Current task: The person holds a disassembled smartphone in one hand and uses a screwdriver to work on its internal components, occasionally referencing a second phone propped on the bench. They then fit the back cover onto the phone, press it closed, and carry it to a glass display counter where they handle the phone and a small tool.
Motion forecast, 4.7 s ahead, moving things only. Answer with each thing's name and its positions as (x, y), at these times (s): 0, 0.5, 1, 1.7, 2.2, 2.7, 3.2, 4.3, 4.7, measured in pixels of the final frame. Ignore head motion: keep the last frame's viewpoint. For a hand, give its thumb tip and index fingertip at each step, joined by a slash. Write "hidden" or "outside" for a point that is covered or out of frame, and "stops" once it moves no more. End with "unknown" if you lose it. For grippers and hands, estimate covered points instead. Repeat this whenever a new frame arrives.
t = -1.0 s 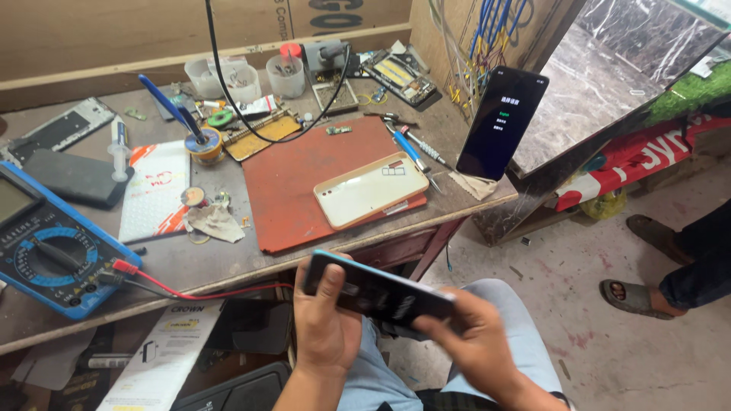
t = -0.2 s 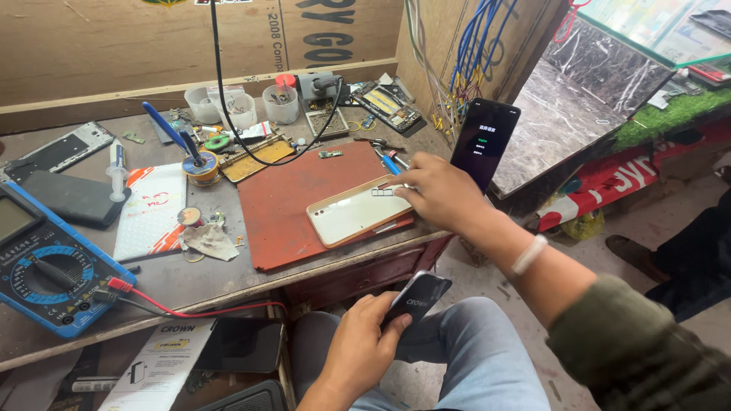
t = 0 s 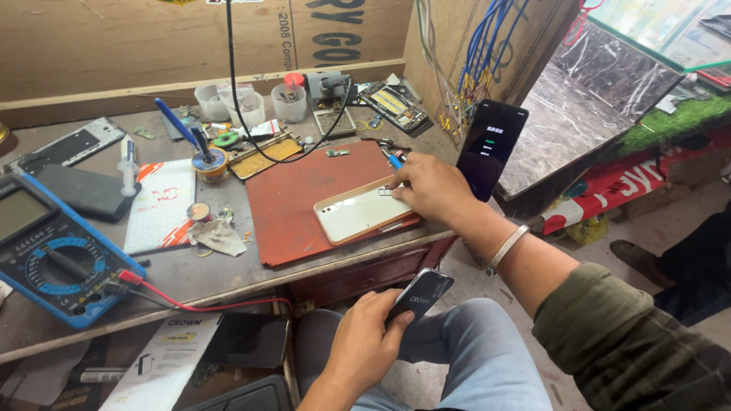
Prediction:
black smartphone with CROWN screen film: (419, 298) (414, 298) (417, 308) (426, 325) (440, 337) (456, 349) (554, 348) outside (728, 6)
small SIM card tray: (386, 192) (388, 196) (412, 291) (430, 303) hidden hidden hidden hidden hidden
left hand: (410, 313)/(406, 303) (404, 316)/(401, 309) (404, 332)/(400, 322) (415, 343)/(408, 330) (427, 349)/(416, 338) (435, 359)/(438, 338) (502, 356)/(509, 336) outside/(729, 65) (730, 2)/(719, 2)
right hand: (393, 193)/(395, 187) (395, 197)/(393, 190) (420, 286)/(403, 270) (433, 301)/(424, 294) (460, 337)/(447, 318) (498, 367)/(480, 345) (627, 367)/(619, 330) outside (674, 84)/(676, 74)

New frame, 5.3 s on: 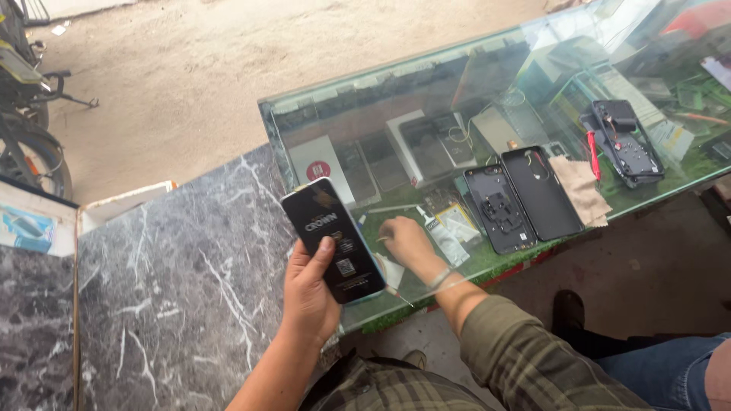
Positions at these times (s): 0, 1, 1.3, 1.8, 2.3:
black smartphone with CROWN screen film: (333, 241) (333, 205) (347, 214) (306, 209) (354, 225)
bunch of yellow rubber bands: hidden (354, 189) (348, 173) (329, 127) (329, 127)
single yellow rubber band: hidden hidden (377, 194) (380, 171) (399, 142)
left hand: (326, 240)/(329, 228) (327, 202)/(331, 185) (342, 213)/(349, 192) (296, 204)/(309, 186) (350, 227)/(357, 201)
right hand: (382, 235)/(381, 228) (388, 196)/(390, 188) (375, 206)/(377, 201) (499, 122)/(499, 146) (383, 171)/(381, 122)

